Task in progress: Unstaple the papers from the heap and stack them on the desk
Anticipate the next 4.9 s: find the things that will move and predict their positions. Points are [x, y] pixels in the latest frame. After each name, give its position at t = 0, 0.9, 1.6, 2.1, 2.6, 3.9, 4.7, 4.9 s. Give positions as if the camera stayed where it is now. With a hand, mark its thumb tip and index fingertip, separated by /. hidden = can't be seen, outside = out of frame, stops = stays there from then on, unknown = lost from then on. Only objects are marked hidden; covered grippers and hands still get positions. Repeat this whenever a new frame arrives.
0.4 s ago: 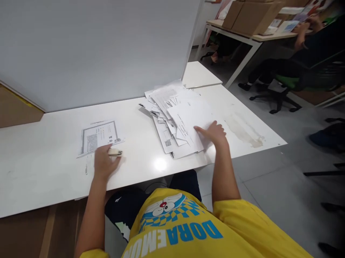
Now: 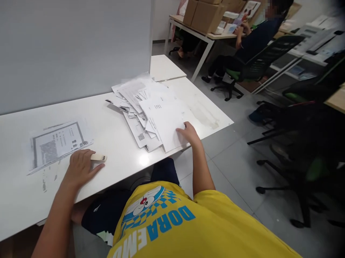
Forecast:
cream stapler: [97, 158] [90, 157] [90, 157] [90, 157] [90, 157] [94, 166] stops
white papers with blank back: [170, 123] [153, 144] [119, 142] [129, 160] [126, 162] [131, 167] [128, 161] [127, 162]
left hand: [102, 164]/[95, 153] [133, 172]/[133, 143] [96, 152]/[79, 147] [113, 168]/[106, 163] [109, 171]/[102, 166] [98, 164]/[95, 161] [97, 165]/[99, 162] [95, 165]/[101, 161]
right hand: [176, 128]/[181, 124] [163, 144]/[162, 142] [146, 137]/[141, 137] [146, 147]/[154, 127] [150, 150]/[147, 147] [147, 151]/[141, 147] [144, 145]/[138, 142] [142, 146]/[136, 144]

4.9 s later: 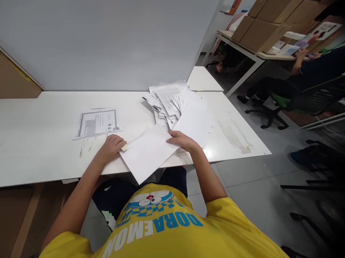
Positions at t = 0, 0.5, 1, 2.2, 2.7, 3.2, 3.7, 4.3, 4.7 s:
cream stapler: [123, 148] [123, 148] [110, 147] [108, 139] [117, 141] [120, 140] [117, 140] [114, 139] [114, 139]
white papers with blank back: [149, 153] [148, 153] [153, 121] [100, 119] stops
papers printed with dense boxed tables: hidden hidden hidden [191, 121] [203, 125] [208, 139] [213, 147] [214, 131] [173, 138]
left hand: [122, 146]/[127, 145] [121, 147]/[128, 144] [116, 144]/[111, 141] [113, 139]/[108, 134] [119, 142]/[118, 138] [122, 147]/[122, 138] [125, 145]/[129, 141] [168, 147]/[163, 127] [154, 139]/[148, 132]
right hand: [167, 143]/[161, 140] [164, 143]/[160, 140] [173, 125]/[171, 119] [176, 119]/[188, 112] [203, 131]/[216, 127] [194, 146]/[190, 140] [204, 162]/[195, 154] [238, 157]/[260, 150] [202, 132]/[203, 119]

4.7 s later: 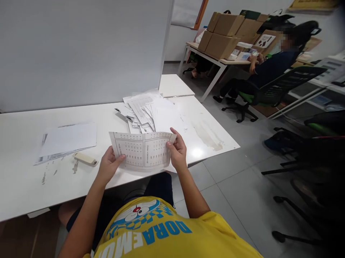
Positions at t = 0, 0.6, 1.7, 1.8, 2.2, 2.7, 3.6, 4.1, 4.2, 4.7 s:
cream stapler: [85, 159] [85, 159] [85, 159] [85, 159] [85, 159] [97, 158] [98, 172] [99, 173] [97, 174] [86, 179]
papers printed with dense boxed tables: [143, 150] [124, 160] [120, 173] [120, 173] [124, 174] [123, 177] [133, 171] [130, 174] [128, 176] [119, 182]
left hand: [124, 154]/[120, 146] [107, 162]/[101, 160] [96, 168]/[96, 167] [96, 171]/[95, 169] [90, 172]/[95, 166] [100, 163]/[100, 156] [101, 171]/[104, 167] [99, 173]/[103, 171] [97, 173]/[101, 172] [91, 180]/[93, 175]
right hand: [169, 140]/[170, 127] [161, 153]/[166, 141] [141, 170]/[142, 166] [144, 171]/[145, 169] [145, 168]/[145, 171] [138, 160]/[138, 161] [144, 146]/[140, 146] [142, 151]/[138, 151] [141, 153]/[138, 152] [133, 158]/[130, 156]

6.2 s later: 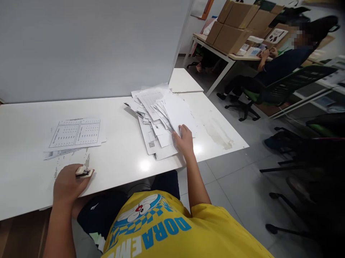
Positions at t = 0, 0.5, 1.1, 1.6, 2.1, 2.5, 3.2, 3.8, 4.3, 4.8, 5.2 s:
cream stapler: [84, 172] [93, 171] [104, 170] [107, 169] [107, 168] [104, 167] [98, 166] stops
papers printed with four boxed tables: [180, 117] [186, 121] [192, 121] [194, 121] [195, 120] [193, 122] [193, 122] [195, 122] [192, 123] [187, 127] [190, 127]
right hand: [174, 132]/[178, 125] [181, 136]/[189, 131] [181, 136]/[187, 132] [183, 139]/[189, 133] [185, 140]/[189, 133] [184, 141]/[187, 135] [186, 141]/[187, 136] [191, 138]/[189, 135] [188, 149]/[187, 138] [190, 147]/[182, 142] [191, 146]/[184, 140]

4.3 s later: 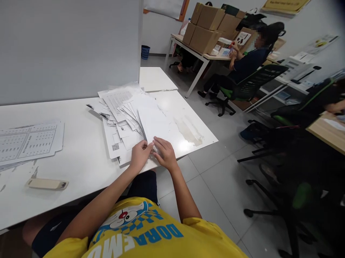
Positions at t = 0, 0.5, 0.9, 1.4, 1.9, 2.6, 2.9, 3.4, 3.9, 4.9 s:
cream stapler: [47, 184] [47, 184] [47, 184] [47, 184] [47, 184] [47, 184] [63, 182] [64, 185] [67, 185] [70, 187]
papers printed with four boxed tables: [155, 125] [152, 129] [156, 130] [142, 137] [110, 172] [122, 174] [103, 190] [97, 195] [105, 190] [104, 185]
left hand: [153, 143]/[148, 150] [138, 148]/[135, 142] [139, 144]/[140, 139] [141, 166]/[150, 162] [85, 174]/[62, 157] [96, 176]/[94, 169] [66, 191]/[64, 175] [63, 191]/[64, 182] [64, 187]/[66, 180] [69, 185]/[73, 180]
right hand: [154, 152]/[152, 141] [157, 150]/[150, 145] [159, 149]/[151, 143] [152, 159]/[142, 149] [127, 173]/[125, 170] [143, 177]/[140, 176] [127, 178]/[129, 174] [119, 175]/[116, 168] [122, 169]/[117, 163] [124, 163]/[119, 156]

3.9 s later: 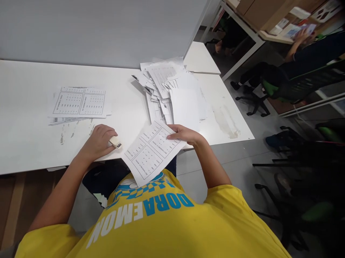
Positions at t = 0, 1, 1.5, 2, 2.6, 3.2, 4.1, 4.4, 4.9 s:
cream stapler: [114, 142] [120, 143] [127, 144] [126, 149] [89, 151] [92, 153] [96, 147] [107, 144] [101, 140]
papers printed with four boxed tables: [154, 151] [154, 147] [158, 145] [157, 150] [124, 105] [80, 96] [78, 94] stops
papers printed with one grid table: [185, 108] [185, 108] [185, 108] [185, 108] [185, 108] [185, 108] [188, 106] [201, 104] [168, 135]
left hand: [115, 142]/[116, 137] [120, 142]/[123, 139] [126, 145]/[129, 140] [124, 150]/[128, 146] [95, 148]/[87, 144] [93, 152]/[88, 146] [104, 151]/[104, 135] [110, 149]/[109, 136] [149, 134]/[141, 124]
right hand: [167, 138]/[159, 133] [170, 133]/[162, 127] [173, 131]/[166, 126] [173, 132]/[164, 127] [143, 107]/[143, 95] [96, 104]/[105, 90] [189, 128]/[185, 119] [211, 124]/[210, 117] [185, 129]/[178, 120]

